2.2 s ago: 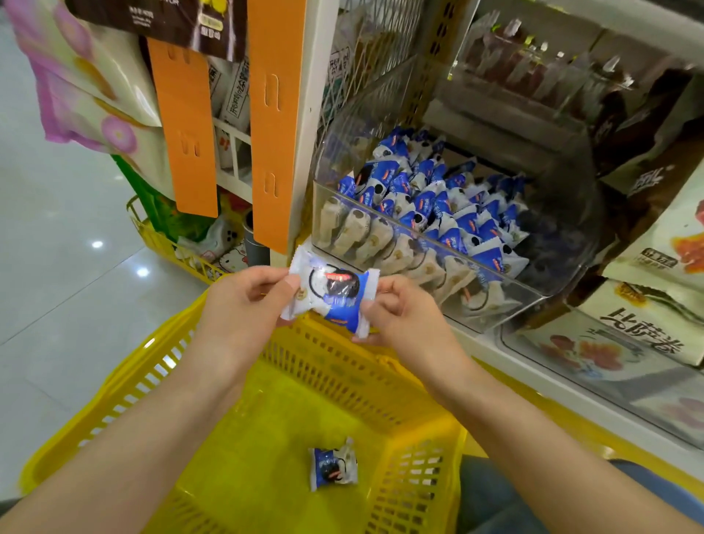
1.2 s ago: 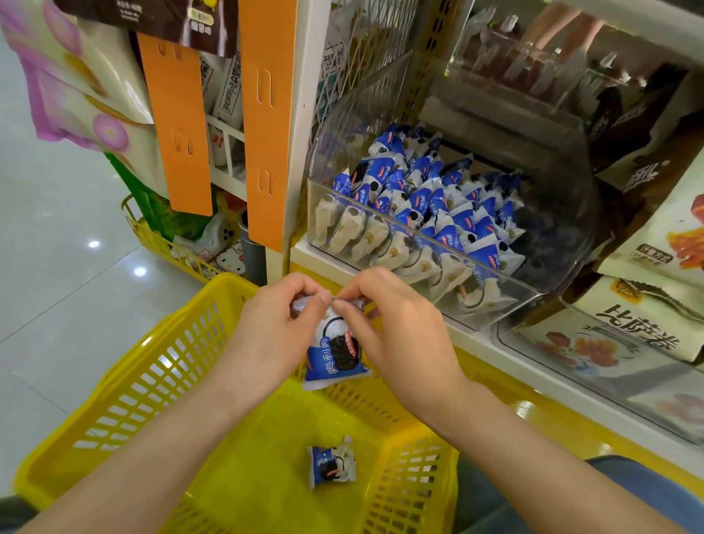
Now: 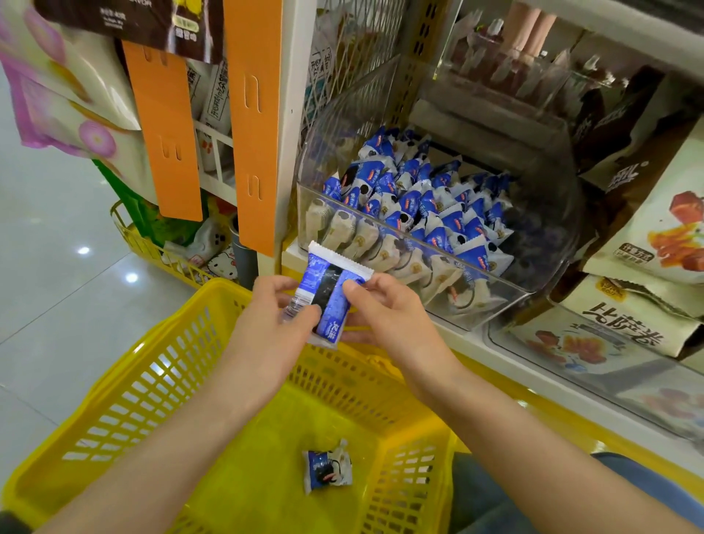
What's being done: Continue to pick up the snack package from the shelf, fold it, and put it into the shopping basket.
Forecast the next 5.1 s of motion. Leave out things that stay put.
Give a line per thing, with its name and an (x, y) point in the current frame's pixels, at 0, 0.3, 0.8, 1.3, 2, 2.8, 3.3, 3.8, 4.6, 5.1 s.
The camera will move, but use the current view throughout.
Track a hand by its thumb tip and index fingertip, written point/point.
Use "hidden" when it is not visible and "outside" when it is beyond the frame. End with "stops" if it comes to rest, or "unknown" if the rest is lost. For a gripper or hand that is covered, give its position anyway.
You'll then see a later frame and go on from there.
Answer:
blue and white cookie packet: (327, 294) (323, 303) (332, 308) (333, 316) (330, 298) (318, 210) (309, 204) (292, 196) (406, 131) (394, 181)
blue and white cookie packet: hidden hidden hidden hidden hidden (393, 192) (389, 167) (358, 232) (322, 241) (316, 240)
left hand: (312, 300)/(307, 283) (333, 301)/(317, 286) (331, 311)/(323, 299) (320, 291)/(309, 296) (311, 268)/(344, 291) (325, 209)/(330, 197) (314, 199)/(320, 188) (276, 180)/(323, 188) (339, 231)/(326, 214) (334, 231)/(314, 212)
right hand: (342, 284)/(337, 289) (331, 295)/(339, 291) (347, 293)/(352, 303) (322, 309)/(332, 288) (346, 275)/(342, 260) (387, 179)/(392, 184) (390, 164)/(405, 171) (365, 210)/(367, 218) (411, 121)/(409, 149) (381, 181)/(398, 194)

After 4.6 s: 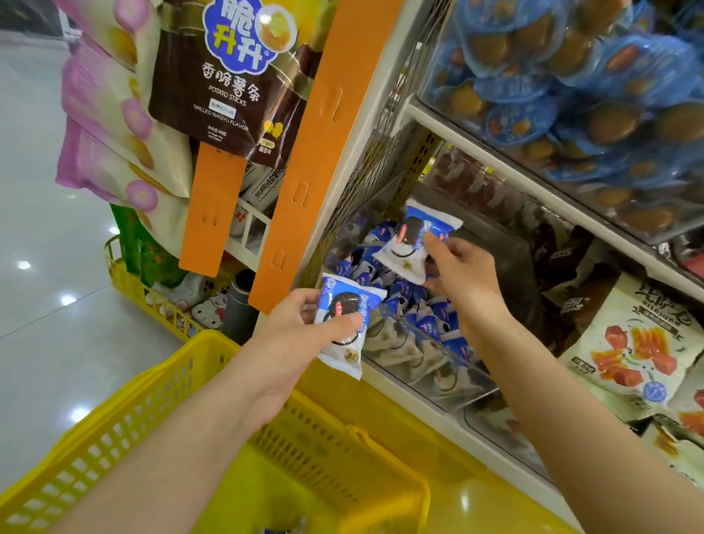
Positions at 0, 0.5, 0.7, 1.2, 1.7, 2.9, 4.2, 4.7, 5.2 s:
blue and white cookie packet: (416, 241) (394, 269) (385, 265) (380, 261) (376, 267) hidden hidden hidden hidden
blue and white cookie packet: (345, 324) (338, 320) (337, 318) (338, 319) (341, 316) (364, 376) (354, 382) (364, 366) (335, 341)
left hand: (363, 319)/(347, 299) (356, 315)/(336, 294) (353, 312)/(333, 293) (354, 316)/(334, 296) (357, 312)/(337, 293) (376, 340)/(384, 339) (367, 345)/(363, 359) (344, 337)/(341, 351) (336, 333)/(352, 340)
right hand: (421, 234)/(416, 254) (383, 268)/(397, 281) (376, 262)/(390, 275) (366, 246)/(376, 241) (381, 256)/(379, 240) (374, 345)/(371, 348) (361, 360)/(354, 348) (375, 349)/(374, 346) (355, 365)/(355, 346)

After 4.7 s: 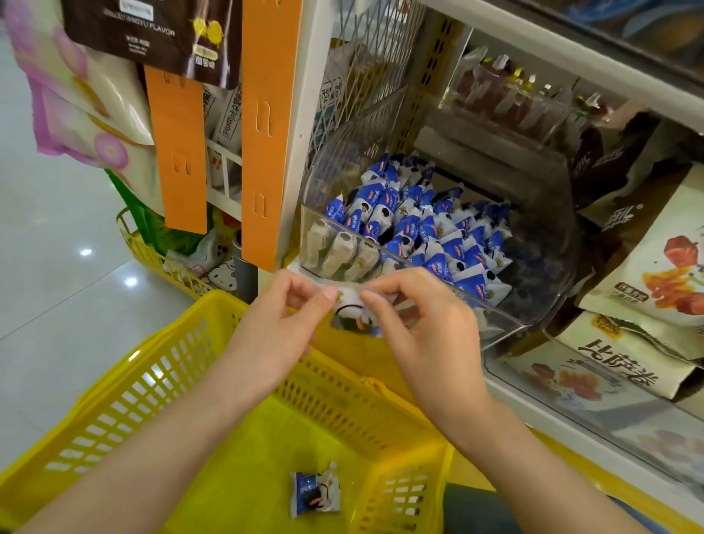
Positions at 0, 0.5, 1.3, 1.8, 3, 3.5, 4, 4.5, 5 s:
blue and white cookie packet: (352, 312) (318, 286) (343, 312) (344, 316) (355, 293) (324, 253) (318, 230) (336, 271) (393, 208)
blue and white cookie packet: hidden hidden hidden hidden hidden (411, 229) (425, 181) (362, 307) (340, 278)
left hand: (330, 282)/(328, 297) (320, 278)/(340, 284) (361, 316)/(353, 283) (333, 295)/(351, 281) (353, 273)/(359, 258) (321, 233)/(325, 231) (301, 216)/(328, 224) (324, 247)/(370, 260) (341, 247)/(366, 246)
right hand: (361, 291)/(362, 288) (332, 309)/(336, 289) (350, 298)/(354, 296) (343, 305)/(352, 290) (385, 260)/(382, 249) (412, 206)/(414, 216) (464, 132)/(455, 138) (380, 244)/(374, 259) (407, 179)/(401, 191)

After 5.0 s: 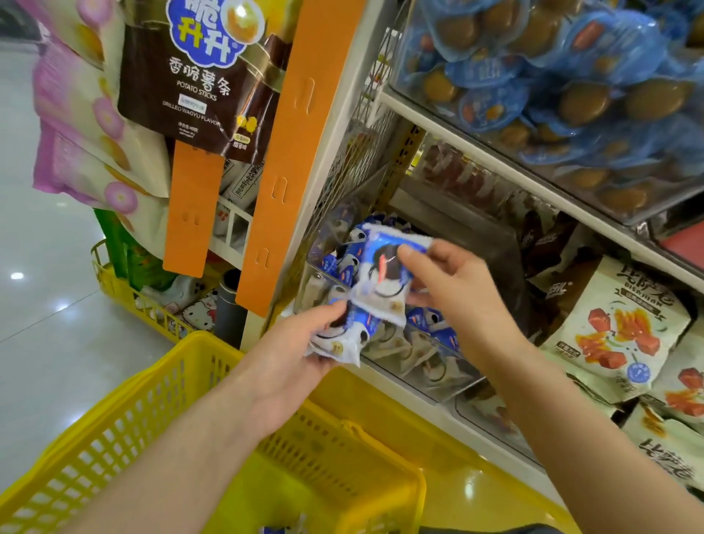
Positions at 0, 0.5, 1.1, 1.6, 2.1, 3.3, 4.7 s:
blue and white cookie packet: (342, 330) (344, 321) (332, 310) (331, 312) (337, 347) (318, 415) (321, 409)
left hand: (348, 306)/(363, 303) (355, 323)/(348, 301) (338, 304)/(326, 285) (339, 306)/(326, 287) (349, 343)/(336, 323) (323, 360)/(320, 379) (312, 356)/(309, 386)
right hand: (400, 250)/(393, 258) (391, 263)/(408, 274) (379, 264)/(400, 270) (369, 259)/(389, 270) (374, 276)/(361, 280) (329, 373)/(328, 379) (311, 386)/(310, 378)

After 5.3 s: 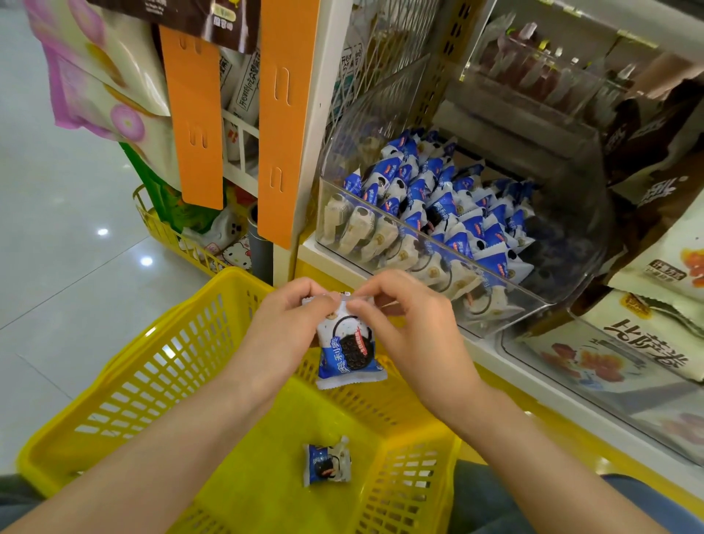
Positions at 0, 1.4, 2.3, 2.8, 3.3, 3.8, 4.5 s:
blue and white cookie packet: (348, 342) (351, 304) (351, 299) (349, 297) (350, 320) (350, 343) (352, 315)
left hand: (341, 292)/(340, 317) (316, 269)/(334, 302) (359, 298)/(351, 276) (363, 312)/(351, 269) (362, 322)/(339, 314) (348, 317)/(343, 324) (339, 308)/(330, 314)
right hand: (350, 301)/(350, 303) (359, 294)/(354, 292) (351, 293)/(360, 289) (363, 291)/(353, 286) (358, 308)/(361, 322) (348, 327)/(349, 328) (337, 332)/(350, 295)

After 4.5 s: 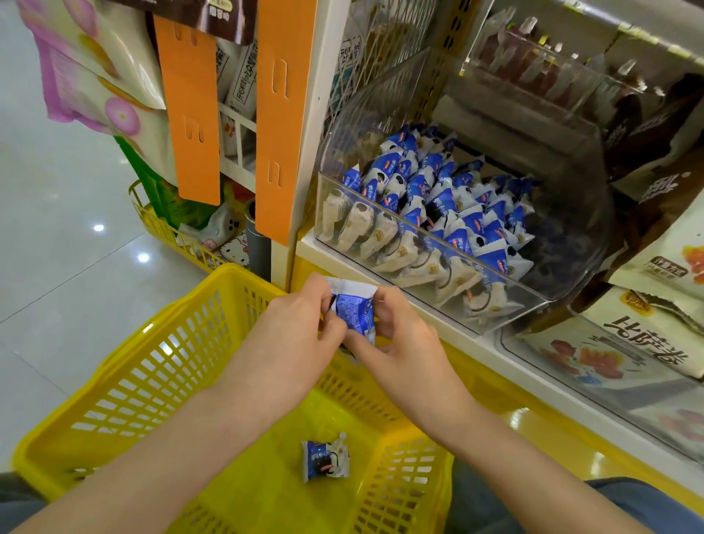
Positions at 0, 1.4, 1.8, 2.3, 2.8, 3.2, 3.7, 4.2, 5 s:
blue and white cookie packet: (351, 312) (358, 208) (355, 223) (378, 189) (463, 153) (452, 204) (437, 207) hidden hidden
blue and white cookie packet: hidden (450, 199) (469, 157) (368, 258) (354, 256) (356, 251) (357, 250) (363, 279) (349, 328)
left hand: (338, 305)/(328, 310) (370, 213)/(364, 182) (368, 206)/(366, 191) (387, 221)/(402, 207) (369, 220)/(373, 208) (369, 218)/(374, 202) (368, 220)/(356, 213) (379, 269)/(383, 243) (357, 275)/(363, 294)
right hand: (336, 329)/(349, 292) (436, 198)/(451, 204) (477, 125)/(493, 119) (420, 196)/(402, 182) (470, 140)/(466, 174) (450, 197)/(469, 212) (424, 194)/(439, 220) (382, 231)/(382, 210) (363, 286)/(366, 291)

